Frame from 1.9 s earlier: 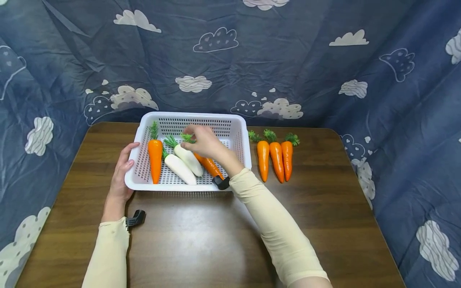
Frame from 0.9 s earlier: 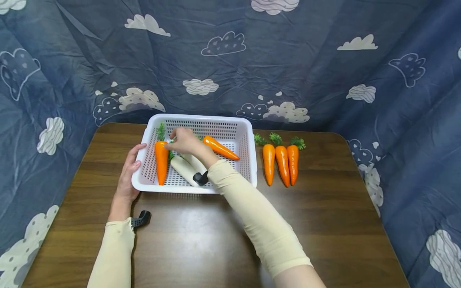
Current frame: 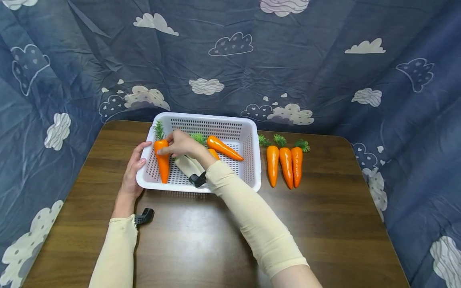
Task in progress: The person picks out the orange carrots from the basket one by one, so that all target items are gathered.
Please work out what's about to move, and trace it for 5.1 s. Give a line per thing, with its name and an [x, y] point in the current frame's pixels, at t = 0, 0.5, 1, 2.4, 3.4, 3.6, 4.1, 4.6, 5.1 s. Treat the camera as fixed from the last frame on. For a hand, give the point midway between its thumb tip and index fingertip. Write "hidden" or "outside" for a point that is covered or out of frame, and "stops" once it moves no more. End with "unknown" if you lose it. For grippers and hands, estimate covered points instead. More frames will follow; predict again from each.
orange toy carrot with green top: [163, 159] [160, 159] [165, 149] [232, 139] [286, 142] [295, 146] [315, 155] [314, 164] [311, 166]
right hand: [169, 150] [167, 150] [171, 139] [238, 126] [293, 127] [301, 131] [321, 140] [321, 152] [317, 154]

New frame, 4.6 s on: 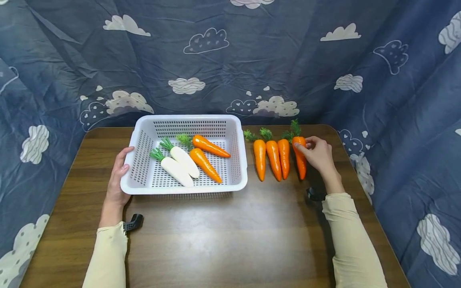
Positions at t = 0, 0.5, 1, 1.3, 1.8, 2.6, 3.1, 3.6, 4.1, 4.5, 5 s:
right hand: [306, 143] [302, 145] [303, 146] [306, 148] [305, 144] [267, 120] [240, 117] [222, 124] [207, 130] [202, 135] [199, 143]

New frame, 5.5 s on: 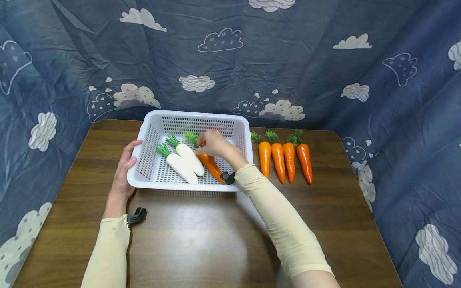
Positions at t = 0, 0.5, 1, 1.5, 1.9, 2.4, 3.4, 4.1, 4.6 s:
orange toy carrot with green top: [210, 166] [212, 167] [212, 166] [211, 153] [213, 146] [223, 141] [274, 139] [307, 155] [322, 158]
right hand: [204, 149] [210, 158] [212, 158] [211, 139] [216, 131] [224, 126] [275, 124] [309, 140] [323, 144]

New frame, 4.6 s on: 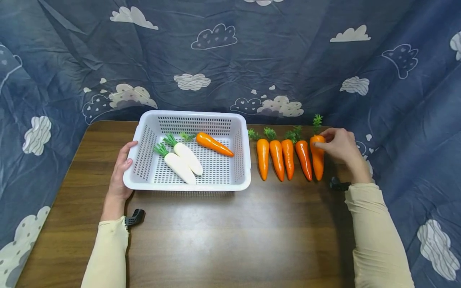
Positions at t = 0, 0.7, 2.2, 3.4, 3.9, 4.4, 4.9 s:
right hand: [322, 141] [323, 148] [303, 137] [256, 127] [238, 130] [223, 130] [216, 133]

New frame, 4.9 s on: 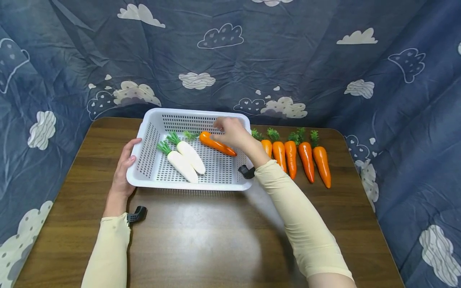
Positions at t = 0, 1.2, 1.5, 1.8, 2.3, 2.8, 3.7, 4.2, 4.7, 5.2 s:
orange toy carrot with green top: [216, 144] [214, 149] [213, 149] [213, 149] [212, 135] [230, 124] [278, 123] [307, 137] [329, 149] [341, 159]
right hand: [220, 133] [222, 150] [224, 150] [224, 150] [224, 138] [239, 130] [285, 128] [313, 140] [337, 151] [346, 162]

